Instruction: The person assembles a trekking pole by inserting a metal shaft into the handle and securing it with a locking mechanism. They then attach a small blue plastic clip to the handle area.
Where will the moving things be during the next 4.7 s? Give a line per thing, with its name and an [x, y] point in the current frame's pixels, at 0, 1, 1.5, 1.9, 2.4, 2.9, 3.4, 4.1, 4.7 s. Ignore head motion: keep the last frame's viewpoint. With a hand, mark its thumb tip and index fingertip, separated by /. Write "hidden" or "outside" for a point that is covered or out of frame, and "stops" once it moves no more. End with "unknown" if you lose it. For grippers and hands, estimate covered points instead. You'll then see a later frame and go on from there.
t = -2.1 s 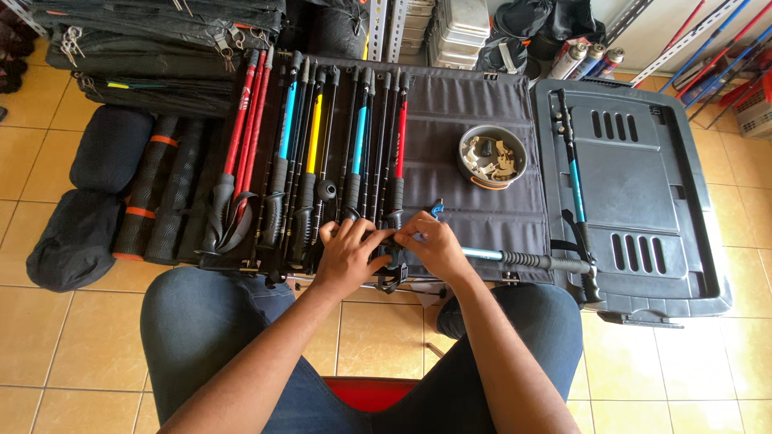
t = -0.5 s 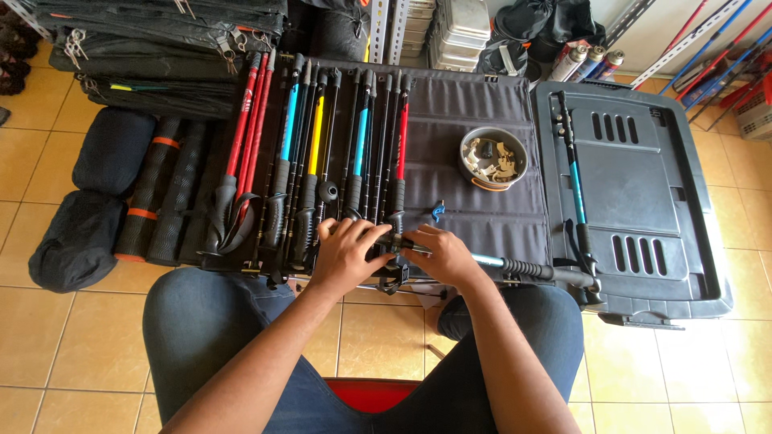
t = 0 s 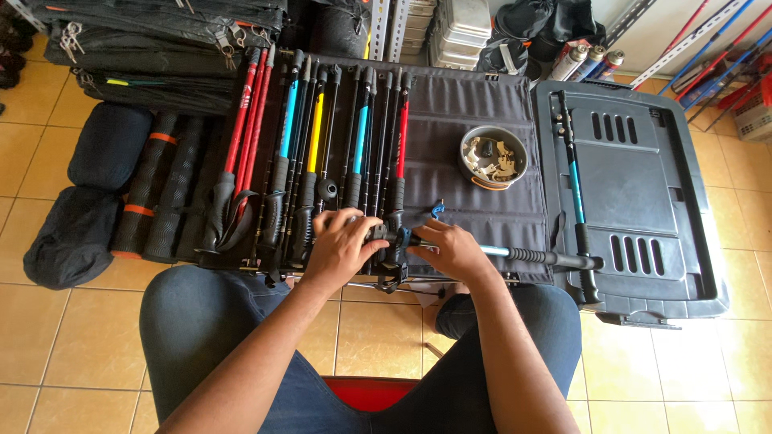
light blue trekking pole with gray handle: [484, 250] [478, 252] [485, 253] [478, 254] [475, 254] [465, 253] [467, 251] [468, 252] [469, 242]
small blue plastic clip: [438, 210] [438, 210] [438, 210] [433, 213] [436, 219] [385, 237] [383, 244] [379, 253] [385, 252]
left hand: [387, 243]/[379, 220] [382, 249]/[380, 229] [376, 248]/[376, 231] [372, 245]/[371, 228] [372, 248]/[373, 232] [370, 241]/[371, 223] [378, 252]/[374, 224] [386, 265]/[383, 250] [377, 253]/[378, 254]
right hand: [410, 250]/[414, 236] [398, 256]/[403, 234] [418, 227]/[424, 216] [436, 221]/[438, 219] [431, 221]/[434, 213] [392, 242]/[389, 232] [388, 248]/[389, 225] [386, 248]/[385, 243] [391, 238]/[393, 217]

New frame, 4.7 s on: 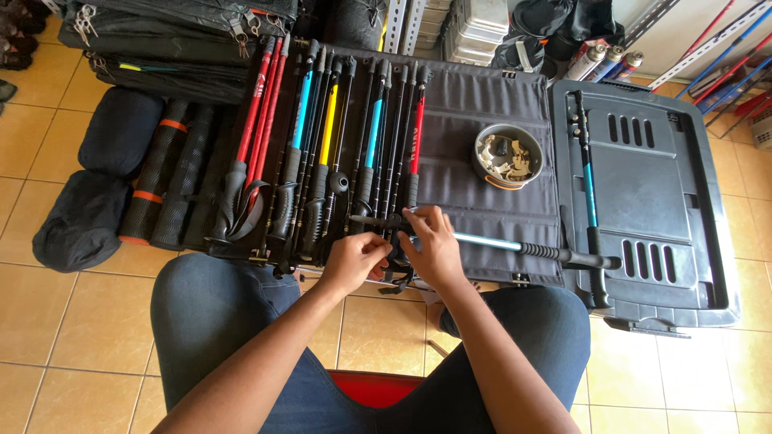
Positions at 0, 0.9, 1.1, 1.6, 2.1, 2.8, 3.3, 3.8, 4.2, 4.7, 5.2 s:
small blue plastic clip: [398, 249] [407, 248] [412, 241] [413, 233] [414, 228] hidden hidden hidden [402, 221] [395, 227] [399, 228]
left hand: [389, 249]/[390, 250] [389, 235]/[389, 244] [387, 228]/[391, 242] [375, 229]/[378, 218] [374, 229]/[377, 219] [373, 229]/[377, 219] [378, 228]/[382, 218] [380, 234]/[387, 221] stops
right hand: [403, 234]/[406, 213] [394, 254]/[392, 228] [397, 235]/[400, 226] [395, 220]/[401, 211] [399, 216]/[404, 209] [401, 219]/[396, 209] [412, 217]/[404, 212] [410, 218]/[407, 223] [407, 227]/[401, 225] [397, 228]/[397, 221] [394, 227]/[398, 222]

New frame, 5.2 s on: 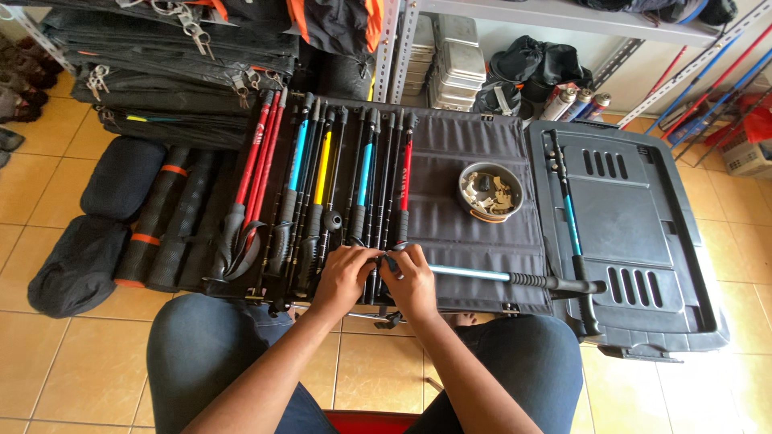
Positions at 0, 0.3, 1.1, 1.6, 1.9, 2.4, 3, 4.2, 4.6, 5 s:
left hand: [375, 264]/[381, 254] [376, 266]/[378, 257] [375, 266]/[378, 257] [374, 269]/[377, 263] [374, 268]/[378, 261] [374, 271]/[377, 264] [383, 281]/[382, 260] [381, 286]/[380, 261] [379, 286]/[380, 262] [374, 281]/[379, 260]
right hand: [386, 261]/[388, 256] [384, 260]/[385, 256] [383, 264]/[387, 255] [374, 264]/[385, 257] [379, 269]/[387, 256] [393, 276]/[395, 254] [395, 277]/[396, 267] [385, 279]/[386, 266] stops

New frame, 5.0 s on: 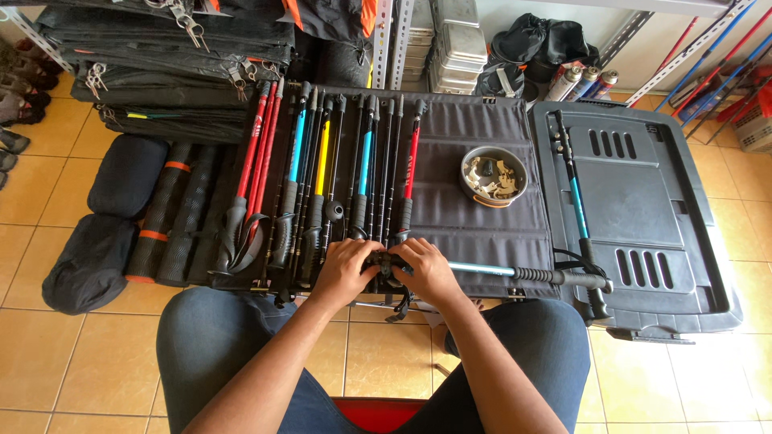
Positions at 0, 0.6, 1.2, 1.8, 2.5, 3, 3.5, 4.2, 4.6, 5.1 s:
right hand: [391, 268]/[392, 254] [383, 274]/[389, 252] [384, 269]/[391, 253] [386, 280]/[388, 255] [386, 278]/[386, 264] [382, 279]/[383, 260] [385, 283]/[384, 265] [398, 268]/[396, 256] stops

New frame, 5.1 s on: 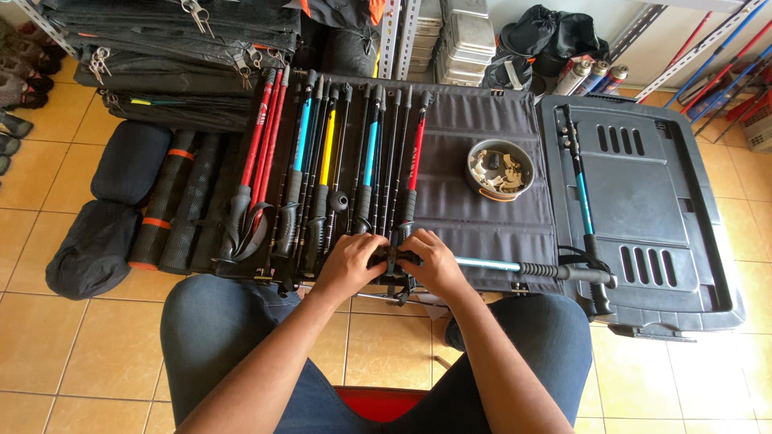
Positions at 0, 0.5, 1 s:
right hand: [402, 262]/[403, 252] [403, 263]/[404, 251] [467, 206]/[470, 198]

